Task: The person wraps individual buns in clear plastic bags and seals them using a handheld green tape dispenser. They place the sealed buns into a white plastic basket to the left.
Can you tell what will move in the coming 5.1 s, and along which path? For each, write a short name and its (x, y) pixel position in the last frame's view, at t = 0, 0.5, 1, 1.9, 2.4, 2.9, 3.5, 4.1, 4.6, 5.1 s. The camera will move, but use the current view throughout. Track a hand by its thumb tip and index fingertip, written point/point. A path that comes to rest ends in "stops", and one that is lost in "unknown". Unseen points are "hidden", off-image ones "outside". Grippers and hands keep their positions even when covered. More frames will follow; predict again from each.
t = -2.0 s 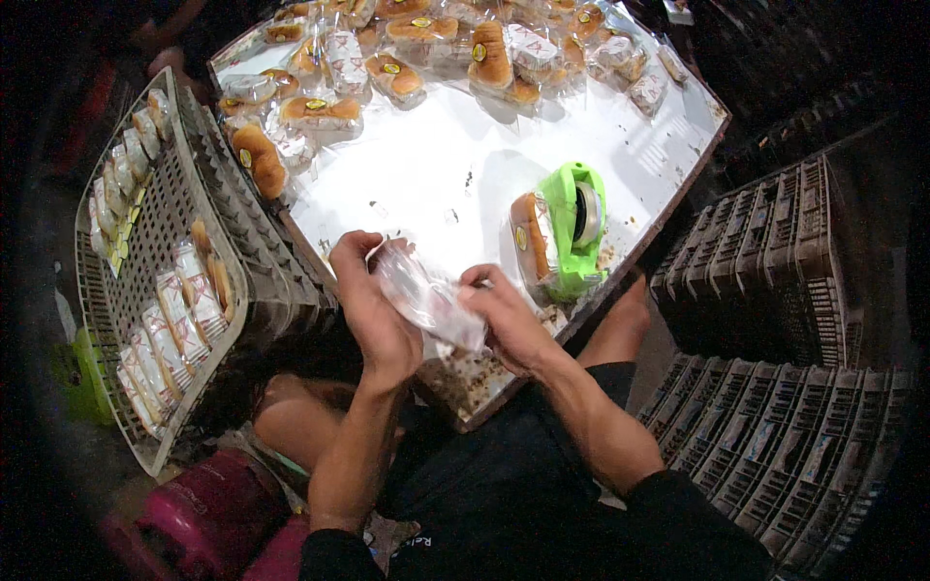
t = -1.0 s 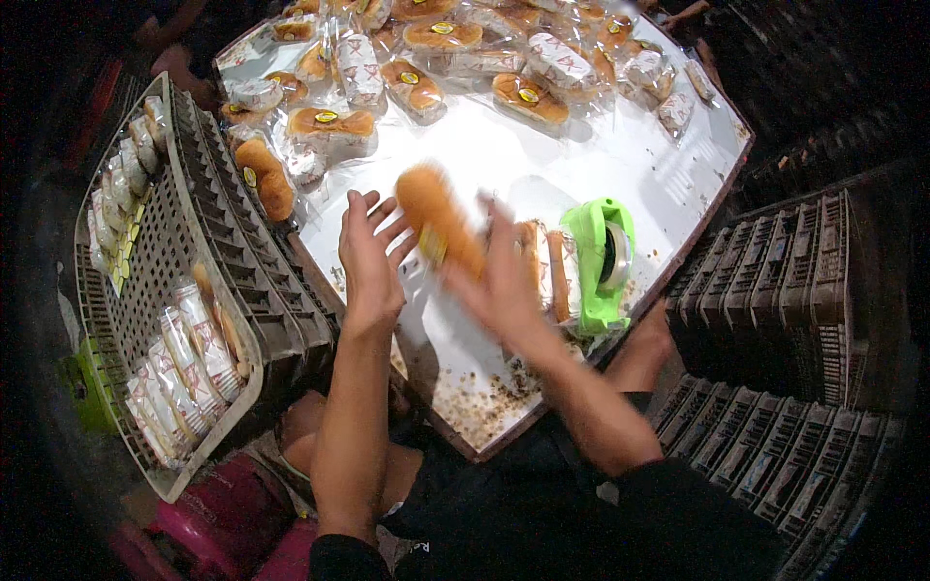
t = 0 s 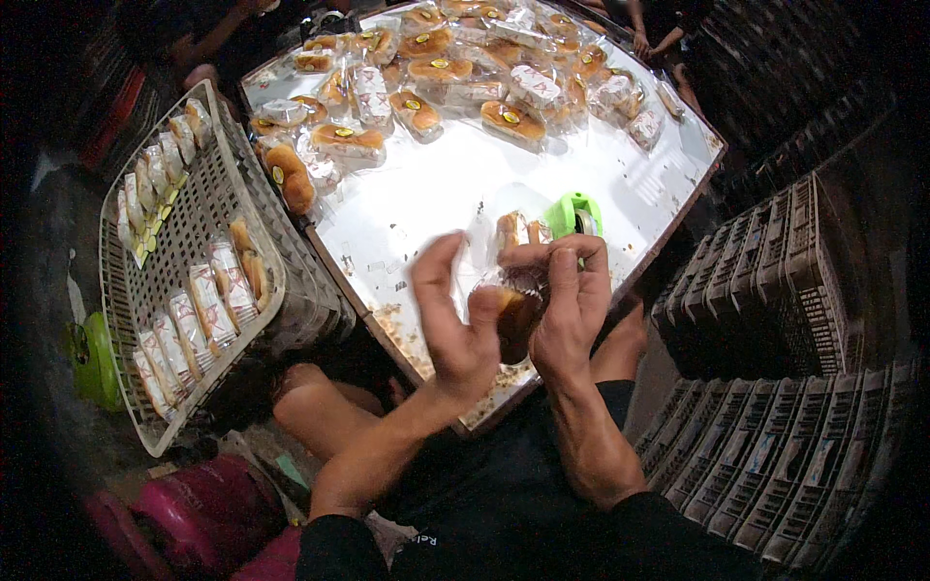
bun in clear plastic bag: (509, 312) (471, 324) (472, 304) (509, 311) (458, 256) (492, 261) (489, 241) stops
bun in clear plastic bag: (536, 87) (536, 87) (536, 87) (536, 87) (536, 87) (533, 83) (501, 270) (498, 312) (481, 309) (469, 328)
left hand: (484, 272)/(454, 249) (459, 249)/(458, 260) (467, 270)/(439, 274) (485, 274)/(471, 286) (432, 245)/(401, 216) (489, 242)/(449, 239) (479, 246)/(479, 237) (434, 255)/(457, 259) (461, 282)/(446, 262) (449, 249)/(452, 257)
right hand: (560, 243)/(549, 243) (476, 273)/(476, 247) (508, 277)/(526, 252) (500, 297)/(509, 279) (478, 258)/(473, 256) (525, 97)/(545, 78) (522, 250)/(523, 242) (545, 254)/(544, 249) (523, 253)/(523, 250) (475, 275)/(477, 253)

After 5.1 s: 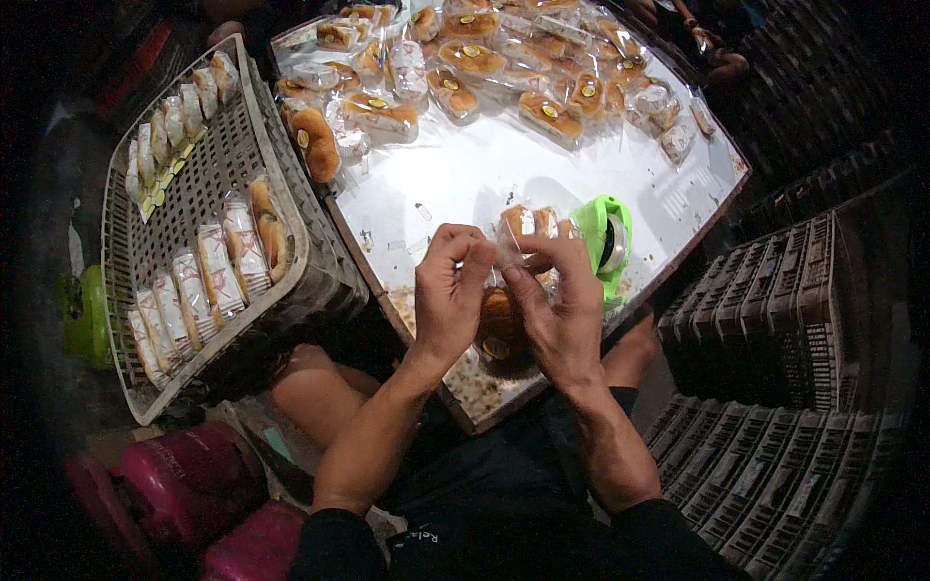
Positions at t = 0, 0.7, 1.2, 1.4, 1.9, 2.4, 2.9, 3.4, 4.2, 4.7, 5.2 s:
bun in clear plastic bag: (504, 322) (507, 285) (523, 294) (524, 292) (518, 315) (499, 225) stops
bun in clear plastic bag: (551, 116) (551, 116) (551, 116) (551, 116) (551, 116) (545, 108) (430, 215) (544, 298) (530, 299) (502, 303) (498, 309)
left hand: (492, 238)/(491, 246) (480, 251)/(460, 260) (497, 257)/(475, 254) (500, 255)/(482, 259) (490, 261)/(471, 256) (520, 223)/(469, 213) (383, 186)/(410, 196) (528, 302)/(495, 292) (494, 256)/(509, 269) (498, 255)/(500, 266) (492, 268)/(469, 271)
right hand: (513, 268)/(520, 246) (561, 260)/(583, 241) (611, 304)/(613, 309) (550, 310)/(548, 311) (516, 292)/(496, 283) (534, 128)/(551, 111) (461, 234)/(481, 169) (575, 296)/(584, 293) (515, 289)/(545, 237) (513, 280)/(526, 263) (621, 286)/(629, 287)

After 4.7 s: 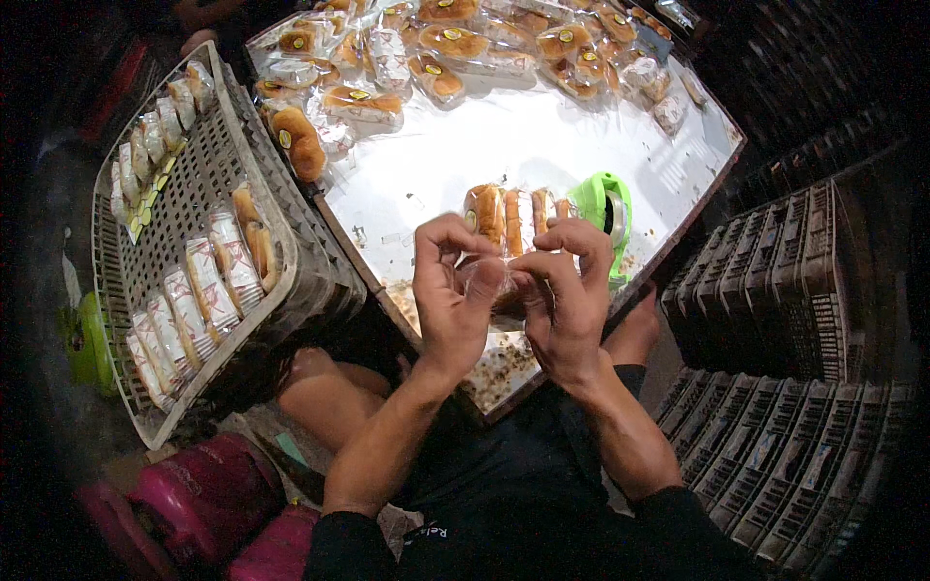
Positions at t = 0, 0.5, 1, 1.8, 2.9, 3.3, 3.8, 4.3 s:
bun in clear plastic bag: (504, 295) (502, 298) (509, 295) (412, 211) (449, 208) stops
bun in clear plastic bag: (436, 78) (436, 78) (436, 78) (436, 78) (516, 281) (545, 292) (517, 291) (457, 267)
left hand: (496, 245)/(499, 256) (491, 258)/(467, 262) (496, 252)/(477, 259) (458, 209)/(407, 188) (497, 254)/(484, 248) (480, 227)/(489, 232) (494, 238)/(504, 247) (443, 229)/(448, 235)
right hand: (514, 269)/(526, 251) (624, 266)/(632, 266) (551, 303)/(548, 307) (465, 202)/(475, 190) (544, 253)/(553, 238) (612, 258)/(609, 248) (546, 237)/(547, 210) (472, 258)/(474, 233)

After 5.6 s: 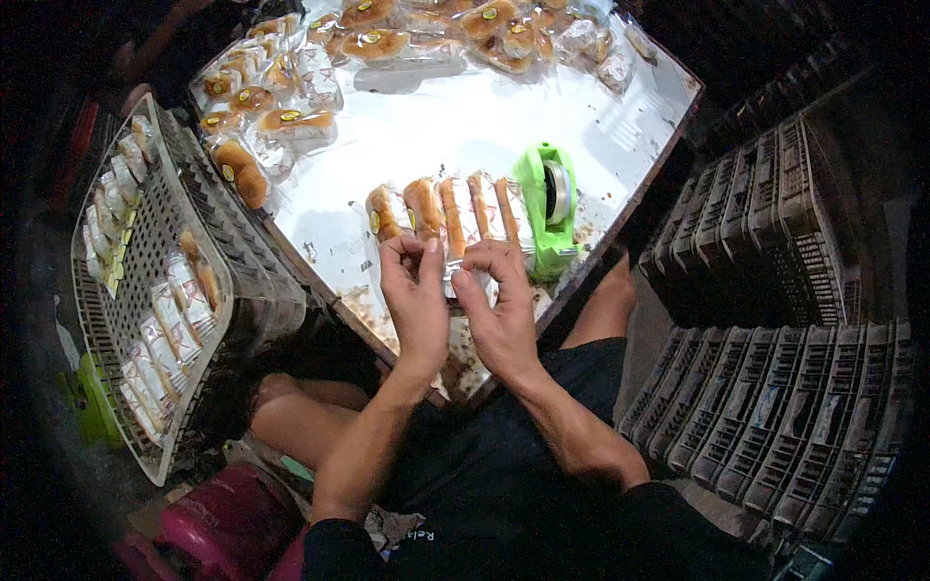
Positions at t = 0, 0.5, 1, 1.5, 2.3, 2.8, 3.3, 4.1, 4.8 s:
bun in clear plastic bag: (462, 282) (381, 252) hidden hidden (357, 229) stops
bun in clear plastic bag: (296, 125) (296, 125) (296, 125) (377, 217) (456, 274) (455, 291) (430, 294) (447, 296) (461, 297)
left hand: (435, 243)/(424, 245) (328, 246)/(334, 215) (339, 218)/(324, 222) (297, 220)/(333, 194) (375, 248)/(390, 252) (408, 244)/(420, 251) (383, 226)/(396, 237) (429, 250)/(406, 253) (449, 270)/(432, 275)
right hand: (463, 281)/(465, 268) (425, 261)/(420, 256) (326, 139)/(339, 110) (406, 153)/(417, 120) (500, 242)/(501, 236) (446, 218)/(448, 205) (402, 245)/(405, 228) (572, 222)/(574, 231) (464, 280)/(476, 242)

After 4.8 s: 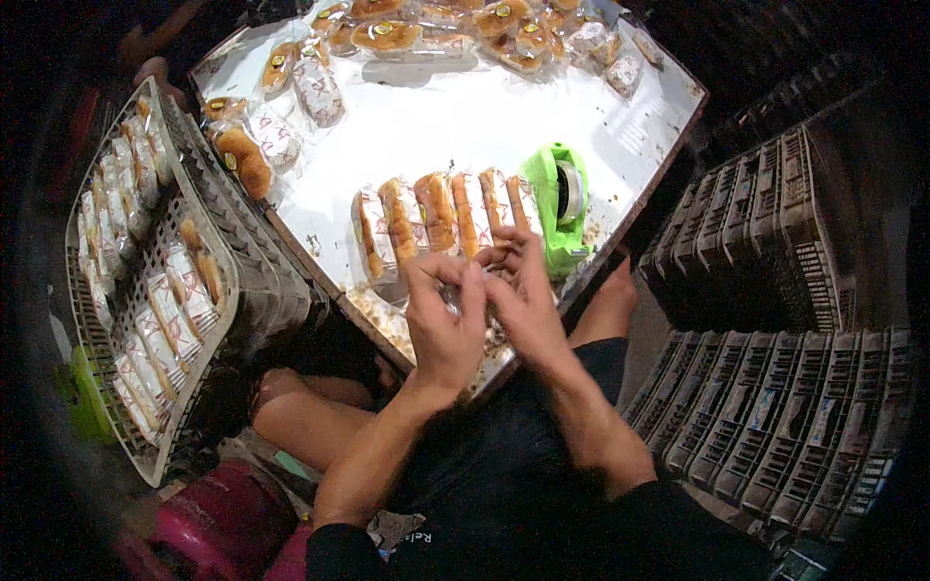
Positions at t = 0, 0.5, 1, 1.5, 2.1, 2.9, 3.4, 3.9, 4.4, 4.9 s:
bun in clear plastic bag: (474, 295) (315, 221) (325, 223) (332, 228) (342, 236) stops
bun in clear plastic bag: (317, 90) (317, 90) (354, 75) (387, 269) (472, 302) (443, 315) (443, 313) (405, 320) (443, 292) (476, 291)
left hand: (466, 267)/(450, 272) (345, 202)/(300, 199) (321, 196)/(312, 195) (331, 209)/(353, 203) (410, 269)/(422, 238) (364, 244)/(390, 258) (427, 256)/(419, 243) (379, 232)/(399, 250) (435, 258)/(427, 265) (446, 250)/(427, 250)
right hand: (479, 277)/(491, 240) (366, 189)/(384, 162) (339, 88)/(370, 72) (402, 253)/(414, 209) (515, 234)/(516, 240) (497, 266)/(493, 242) (509, 243)/(490, 239) (427, 271)/(418, 238) (455, 259)/(472, 244) (578, 225)/(583, 234)

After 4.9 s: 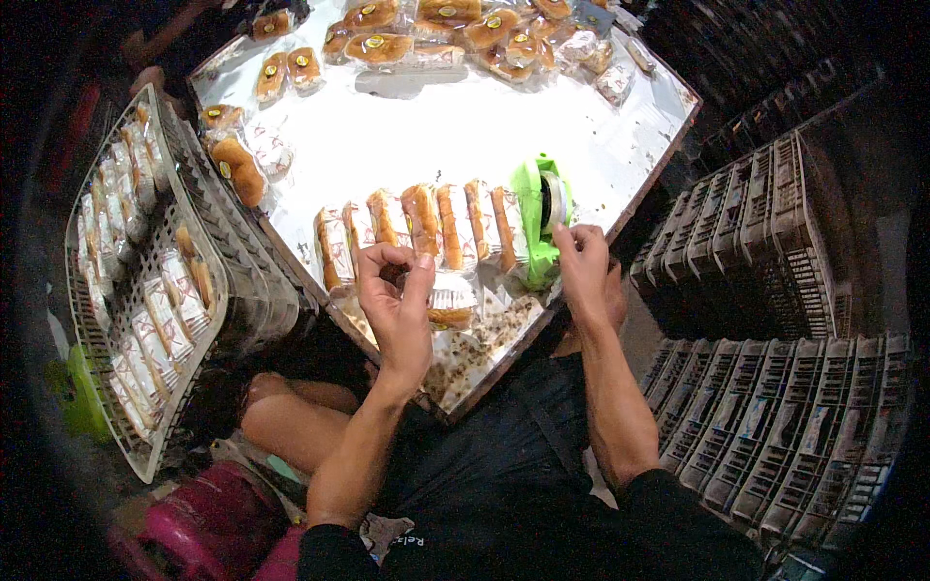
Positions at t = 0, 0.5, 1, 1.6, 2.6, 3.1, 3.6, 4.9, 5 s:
bun in clear plastic bag: (448, 301) (457, 296) (378, 291) (311, 253) hidden (109, 312) (95, 330) hidden hidden
empty off-white perforated plastic basket: (734, 214) (734, 214) (734, 214) (734, 214) (734, 214) (734, 214) (721, 218) (124, 284) (135, 287)
left hand: (422, 260)/(404, 260) (435, 263)/(422, 267) (328, 262)/(331, 237) (355, 242)/(284, 230) unknown
right hand: (558, 233)/(564, 242) (462, 293)/(461, 287) (434, 291)/(421, 280) (383, 213)/(409, 170) (114, 243)/(73, 239) (732, 98)/(765, 60) (791, 201)/(801, 213) (172, 357)/(154, 318) (201, 351)/(188, 310)

